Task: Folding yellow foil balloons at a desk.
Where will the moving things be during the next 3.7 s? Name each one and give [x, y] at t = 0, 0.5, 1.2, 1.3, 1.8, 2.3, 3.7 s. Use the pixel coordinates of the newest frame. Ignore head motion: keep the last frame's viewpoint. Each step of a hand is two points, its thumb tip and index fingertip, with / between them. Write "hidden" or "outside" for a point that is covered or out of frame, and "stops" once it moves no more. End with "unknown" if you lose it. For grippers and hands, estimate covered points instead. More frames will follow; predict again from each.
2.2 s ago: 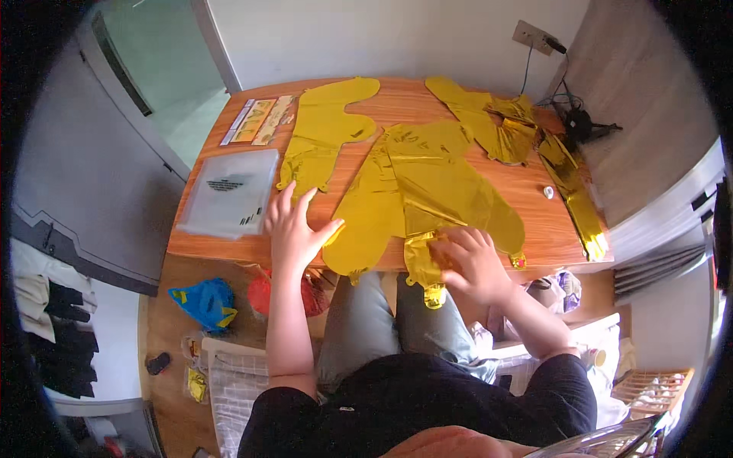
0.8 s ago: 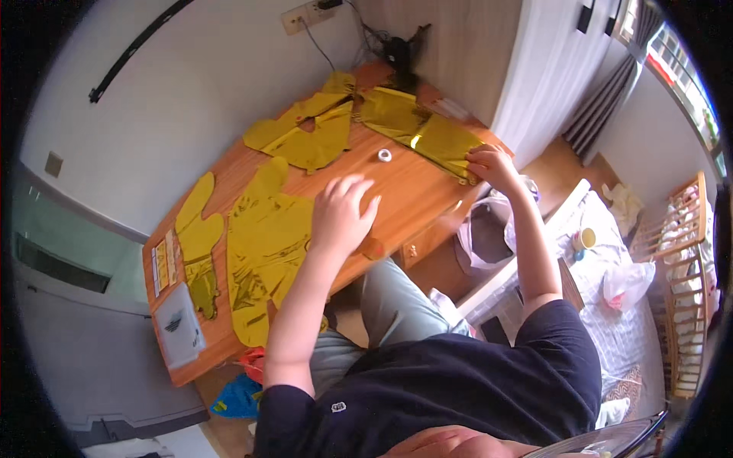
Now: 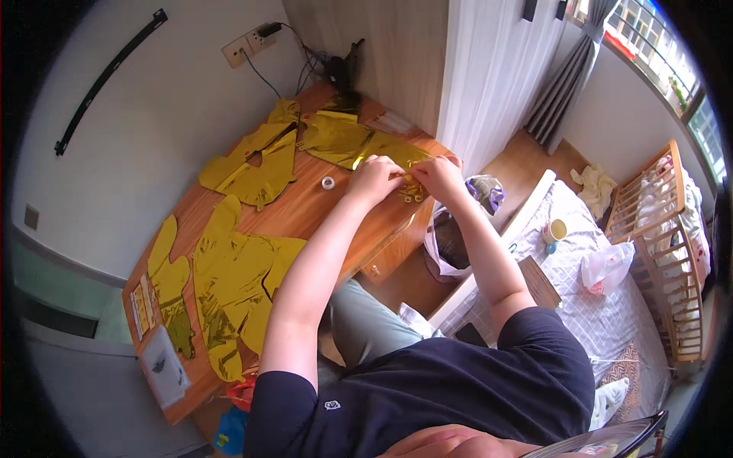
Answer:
left hand: [404, 179]/[403, 172] [398, 157]/[394, 162] [394, 160]/[388, 165] [399, 164]/[392, 166] [394, 166]/[392, 165] [396, 168]/[394, 166] [389, 172]/[387, 142]
right hand: [415, 173]/[417, 171] [420, 186]/[422, 171] [416, 186]/[418, 184] [416, 184]/[420, 182] [413, 171]/[419, 168] [414, 171]/[420, 167] [397, 135]/[391, 129]

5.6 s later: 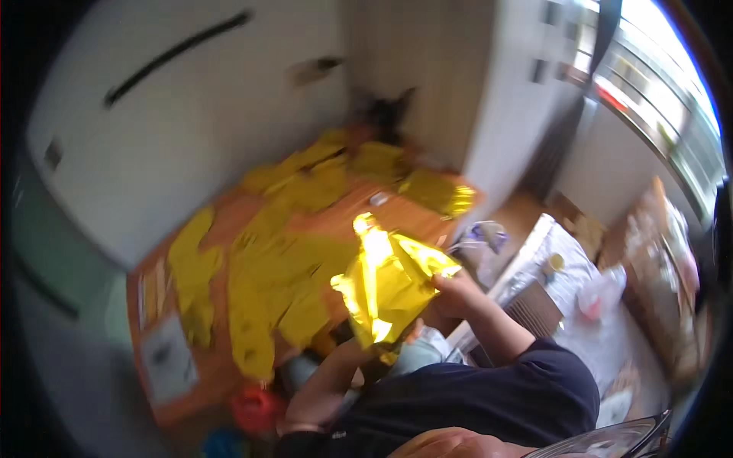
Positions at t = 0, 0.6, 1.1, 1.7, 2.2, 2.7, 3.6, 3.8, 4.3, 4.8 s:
yellow foil letter balloon: [387, 281] [268, 297] [271, 291] [267, 287] [262, 287] stops
left hand: [360, 346]/[417, 348] [269, 309]/[235, 287] [269, 290]/[249, 267] [265, 288]/[246, 267] [260, 292]/[234, 266] [260, 311]/[230, 273] [268, 296]/[243, 267] unknown
right hand: [437, 274]/[406, 258] [286, 226]/[286, 223] [303, 222]/[305, 222] [326, 270]/[314, 264] stops

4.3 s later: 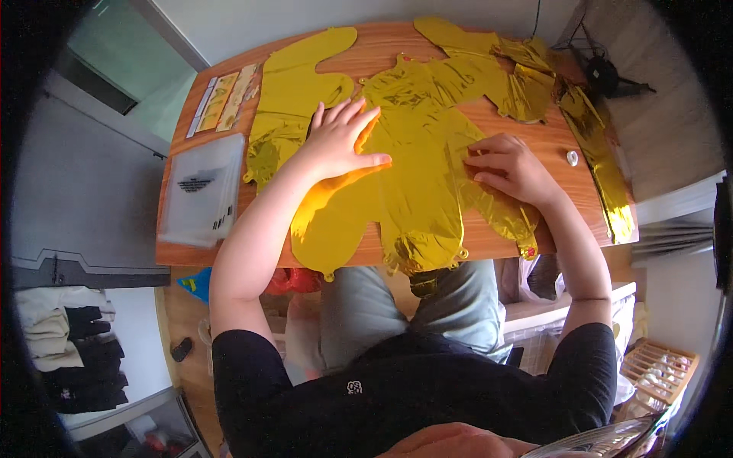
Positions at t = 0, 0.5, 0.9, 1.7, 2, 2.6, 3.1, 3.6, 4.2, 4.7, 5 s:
right hand: [485, 179]/[475, 161] [485, 181]/[475, 163] [486, 179]/[476, 161] [492, 159]/[485, 139] [477, 80]/[489, 65] [450, 64]/[464, 43] [398, 72]/[403, 55] [421, 78]/[419, 66] [412, 86]/[419, 63] [418, 83]/[428, 49] [475, 120]/[484, 104]

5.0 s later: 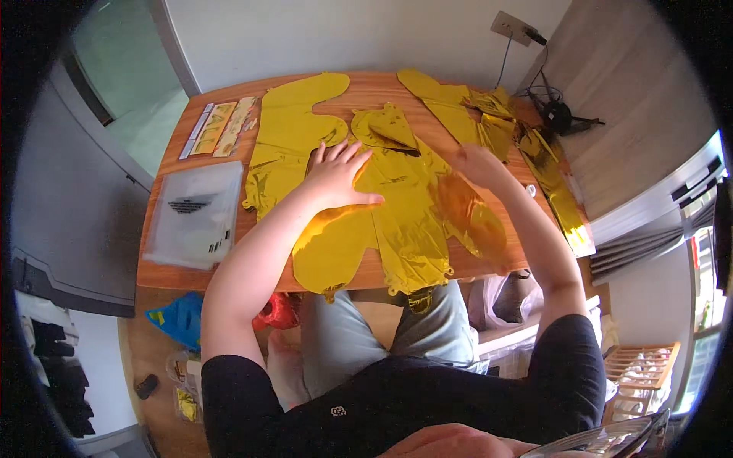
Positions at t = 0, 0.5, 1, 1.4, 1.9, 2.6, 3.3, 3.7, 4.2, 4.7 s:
yellow foil letter balloon: [458, 208] [464, 207] [441, 213] [419, 218] [417, 212] [410, 225] [407, 231] [399, 234] [396, 229] [395, 228]
yellow foil letter balloon: hidden hidden hidden [391, 192] [393, 189] [385, 200] [385, 206] [373, 201] [367, 190] [369, 186]
right hand: [452, 162]/[460, 148] [489, 212]/[497, 204] [458, 192]/[441, 192] [438, 187]/[436, 171] [426, 185]/[426, 154] [415, 191]/[417, 152] [406, 194]/[415, 152] [401, 196]/[411, 152] stops

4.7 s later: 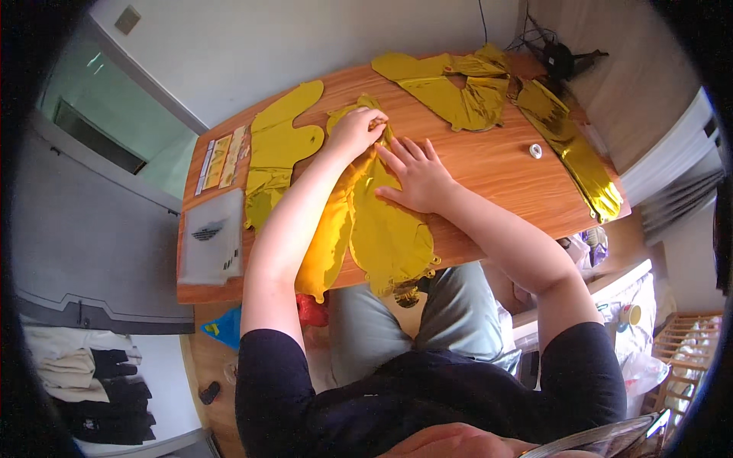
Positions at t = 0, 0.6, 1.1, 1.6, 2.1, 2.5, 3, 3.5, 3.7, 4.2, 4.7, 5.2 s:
yellow foil letter balloon: [387, 223] [387, 226] [389, 229] [391, 252] [390, 258] [391, 241] [390, 236] [390, 236] [393, 232] [400, 232] [413, 233] [407, 237]
yellow foil letter balloon: [361, 185] [362, 186] [364, 191] [349, 172] [349, 175] [362, 187] [354, 189] [354, 181] [355, 180] [356, 178] [351, 180] [352, 193]
left hand: [384, 125]/[384, 120] [390, 132]/[386, 123] [390, 129]/[385, 111] [407, 223]/[417, 213] [411, 241]/[423, 226] [368, 225]/[383, 212] [362, 235]/[373, 221] [348, 221]/[379, 215] [353, 227]/[376, 225] [363, 240]/[379, 237] [398, 239]/[399, 206] [379, 263]/[394, 236]
right hand: [378, 192]/[381, 143] [378, 192]/[382, 145] [379, 191]/[383, 144] [389, 189]/[379, 144] [396, 194]/[378, 147] [378, 185]/[381, 142] stops

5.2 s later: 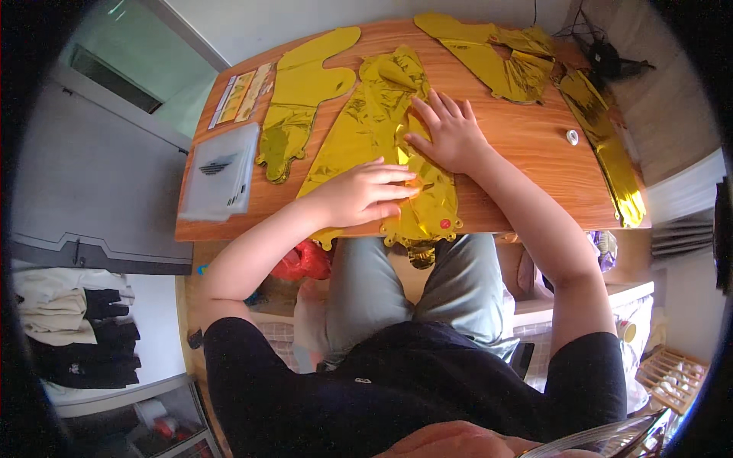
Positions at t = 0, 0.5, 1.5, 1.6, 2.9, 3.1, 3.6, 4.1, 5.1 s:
yellow foil letter balloon: [428, 195] [428, 197] [425, 195] [425, 195] [401, 181] [404, 182] [417, 173] [421, 172] [425, 174]
yellow foil letter balloon: [378, 140] [376, 134] [374, 128] [374, 128] [377, 146] [386, 143] [407, 139] [409, 139] [414, 140]
left hand: [395, 217]/[417, 191] [420, 195]/[406, 161] [421, 221]/[415, 134] [421, 222]/[414, 135] [301, 187]/[284, 173] [343, 161]/[314, 111] [383, 146]/[380, 108] [387, 165]/[384, 111] [397, 165]/[400, 115]

